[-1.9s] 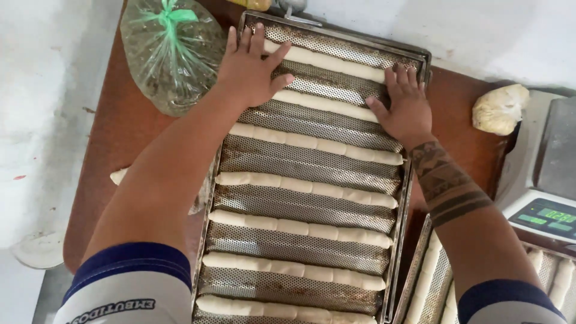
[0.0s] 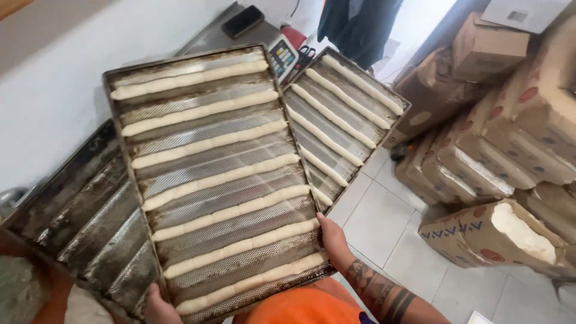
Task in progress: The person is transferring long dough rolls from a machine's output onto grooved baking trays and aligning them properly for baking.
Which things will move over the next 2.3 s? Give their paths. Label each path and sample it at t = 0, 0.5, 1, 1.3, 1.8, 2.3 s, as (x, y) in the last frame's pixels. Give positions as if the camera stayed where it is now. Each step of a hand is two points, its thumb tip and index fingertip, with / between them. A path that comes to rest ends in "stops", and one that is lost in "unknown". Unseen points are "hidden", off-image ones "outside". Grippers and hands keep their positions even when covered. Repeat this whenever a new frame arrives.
grooved baking tray with dough rolls: (219, 180) (328, 139) (325, 126) stops
left hand: (153, 284)/(165, 290) (244, 165)/(249, 183) (243, 120)/(237, 142) (247, 124)/(241, 134) (239, 131)/(234, 128) (334, 203)/(329, 190)
right hand: (320, 214)/(315, 227) (383, 209)/(377, 221) (347, 192)/(336, 207) (336, 189)/(330, 211) (351, 205)/(345, 224) outside

